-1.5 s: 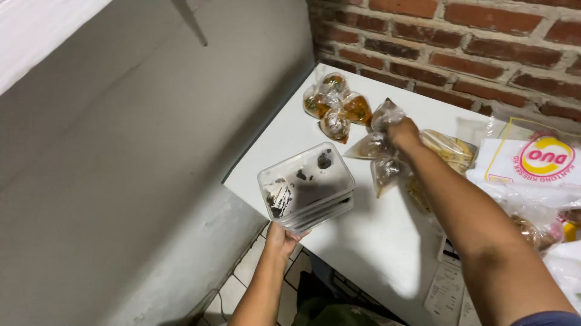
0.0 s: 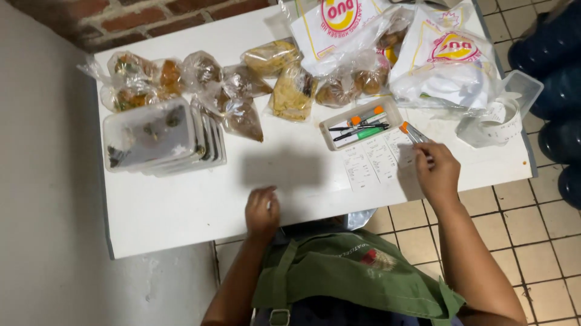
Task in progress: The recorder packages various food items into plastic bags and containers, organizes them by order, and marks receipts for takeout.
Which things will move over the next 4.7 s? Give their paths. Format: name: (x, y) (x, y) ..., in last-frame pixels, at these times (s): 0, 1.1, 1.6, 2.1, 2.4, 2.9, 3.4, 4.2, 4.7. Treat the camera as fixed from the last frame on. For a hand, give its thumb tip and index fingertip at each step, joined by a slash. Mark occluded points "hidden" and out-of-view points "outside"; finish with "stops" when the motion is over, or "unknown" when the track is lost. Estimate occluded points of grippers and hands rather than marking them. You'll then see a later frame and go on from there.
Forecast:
clear lidded food container: (150, 135) (150, 135) (150, 135) (145, 128) (209, 156) (275, 166) stops
black pen: (356, 128) (356, 128) (356, 128) (356, 128) (356, 128) (332, 138) (377, 110) (380, 174) (382, 176)
left hand: (271, 196)/(272, 187) (332, 193)/(346, 179) (260, 165)/(241, 162) (149, 146)/(151, 155) (203, 176)/(201, 179) (261, 170)/(250, 163) (329, 176)/(330, 167) (337, 195)/(349, 183) (338, 196)/(350, 183)
right hand: (418, 152)/(416, 145) (360, 124)/(357, 122) (357, 134)/(355, 120) (358, 129)/(352, 117) (356, 127)/(352, 116) (344, 132)/(345, 125) (378, 89)/(372, 97) (359, 174)/(362, 171) (361, 172)/(363, 170)

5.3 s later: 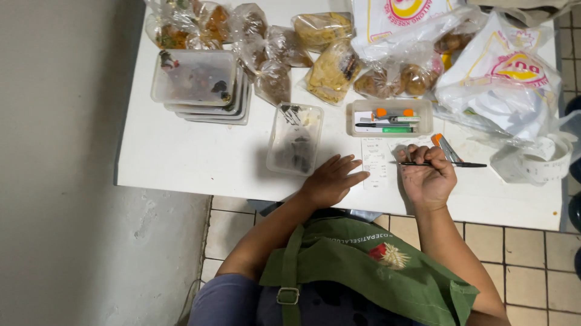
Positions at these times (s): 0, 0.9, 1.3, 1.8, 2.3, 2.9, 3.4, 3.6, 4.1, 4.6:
clear lidded food container: (295, 139) (292, 144) (267, 153) stops
black pen: (438, 164) (446, 50) (360, 96) (380, 121) (405, 182) (395, 184) (435, 181) (421, 180) (400, 171) (400, 171)
clear bag of round fried snacks: (418, 78) (425, 73) (330, 124) (255, 155) stops
left hand: (347, 185)/(367, 174) (282, 158)/(267, 154) (242, 162)/(240, 156) (256, 168)/(224, 154) (341, 192)/(361, 183) (342, 194)/(361, 185) (341, 195)/(361, 184) (341, 194)/(360, 184) (339, 191)/(358, 180) (340, 187)/(355, 174)
right hand: (434, 160)/(429, 159) (417, 85)/(442, 55) (346, 123)/(352, 88) (369, 110)/(352, 122) (381, 177)/(385, 173) (372, 179)/(376, 177) (413, 169)/(415, 167) (419, 176)/(414, 165) (449, 145)/(447, 131) (472, 114)/(483, 100)

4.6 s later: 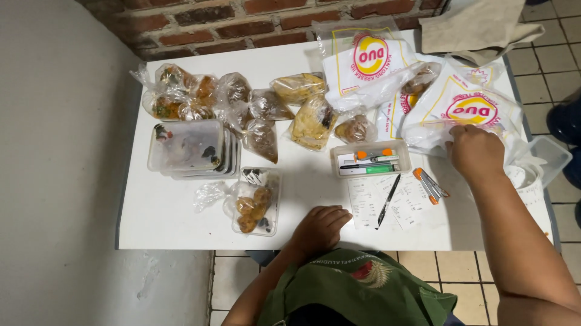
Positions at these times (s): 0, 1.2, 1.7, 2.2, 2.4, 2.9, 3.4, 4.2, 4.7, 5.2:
clear lidded food container: (258, 201) (258, 201) (258, 201) (258, 201) (258, 201) (258, 201) (260, 199) (262, 197) (275, 200) (287, 249)
clear bag of round fried snacks: (251, 207) (251, 207) (251, 207) (251, 207) (251, 207) hidden hidden (244, 210) (268, 210) (288, 249)
plain white plastic carrier bag: hidden (564, 89) (546, 141) (344, 162) (351, 152) (284, 183) (210, 210) (170, 229) (167, 231) (217, 200)
DUO pack of carrier bags: (463, 118) (443, 148) (417, 170) stops
left hand: (335, 230)/(348, 216) (413, 107)/(416, 101) (442, 138)/(449, 86) (307, 157)/(303, 156) (328, 179)/(319, 187) (215, 191)/(228, 188) (150, 219)/(151, 208) (113, 244)/(110, 235) (115, 245)/(116, 230) (232, 222)/(243, 212)
right hand: (449, 146)/(457, 133) outside outside (435, 147)/(451, 137) (343, 197)/(355, 184) (343, 151)/(339, 156) (240, 185)/(245, 185) (248, 199)/(278, 190) (281, 200)/(289, 182) (304, 222)/(283, 216)

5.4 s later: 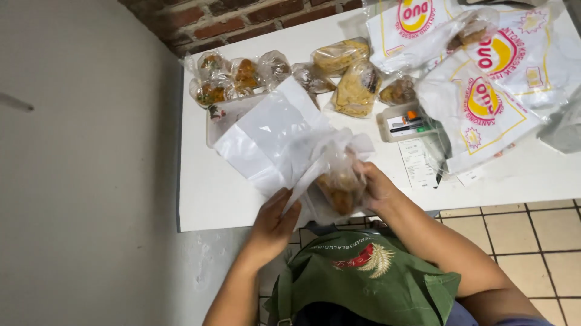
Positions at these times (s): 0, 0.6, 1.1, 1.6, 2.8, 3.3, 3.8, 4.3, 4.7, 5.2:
clear lidded food container: (336, 188) (341, 165) (340, 167) (332, 174) hidden hidden hidden hidden hidden hidden
clear bag of round fried snacks: (339, 188) (339, 160) (338, 159) (329, 168) (327, 162) (329, 157) stops
plain white plastic carrier bag: (286, 149) (317, 166) (336, 179) (334, 179) (339, 155) (361, 134) (321, 156) (327, 150) (328, 152) (326, 159)
white paper receipt: (416, 164) (416, 164) (416, 164) (416, 164) (416, 164) (416, 164) (416, 164) (412, 161) (471, 109) (311, 130)
left hand: (298, 202)/(300, 191) (264, 190)/(265, 170) (295, 180)/(330, 175) (294, 185)/(330, 186) (356, 191)/(347, 172) (297, 183)/(290, 175) (254, 169)/(252, 164) (288, 138)/(274, 110) (293, 124)/(292, 118) (299, 115)/(303, 114)
right hand: (358, 166)/(332, 161) (360, 154)/(339, 136) (352, 154)/(340, 145) (337, 161)/(329, 158) (379, 105)/(376, 101) (427, 69)/(411, 41) (409, 163)/(427, 151) (402, 164)/(427, 146) (454, 126)/(449, 119) (322, 128)/(324, 128)

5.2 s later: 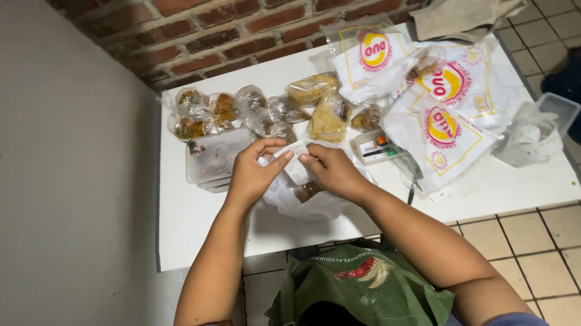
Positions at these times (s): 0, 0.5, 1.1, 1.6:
orange and silver stapler: hidden hidden (447, 159) (431, 158)
plain white plastic carrier bag: (309, 188) (328, 188) (322, 188) (328, 188)
DUO pack of carrier bags: (440, 138) (441, 129) (445, 102) (436, 113)
white paper receipt: (292, 163) (301, 158) (279, 160) (274, 155)
left hand: (280, 148)/(285, 147) (292, 163)/(288, 157) (283, 172)/(280, 166) (293, 167)/(290, 159)
right hand: (303, 160)/(305, 159) (439, 161)/(447, 146) (446, 145)/(446, 131) (434, 169)/(435, 159)

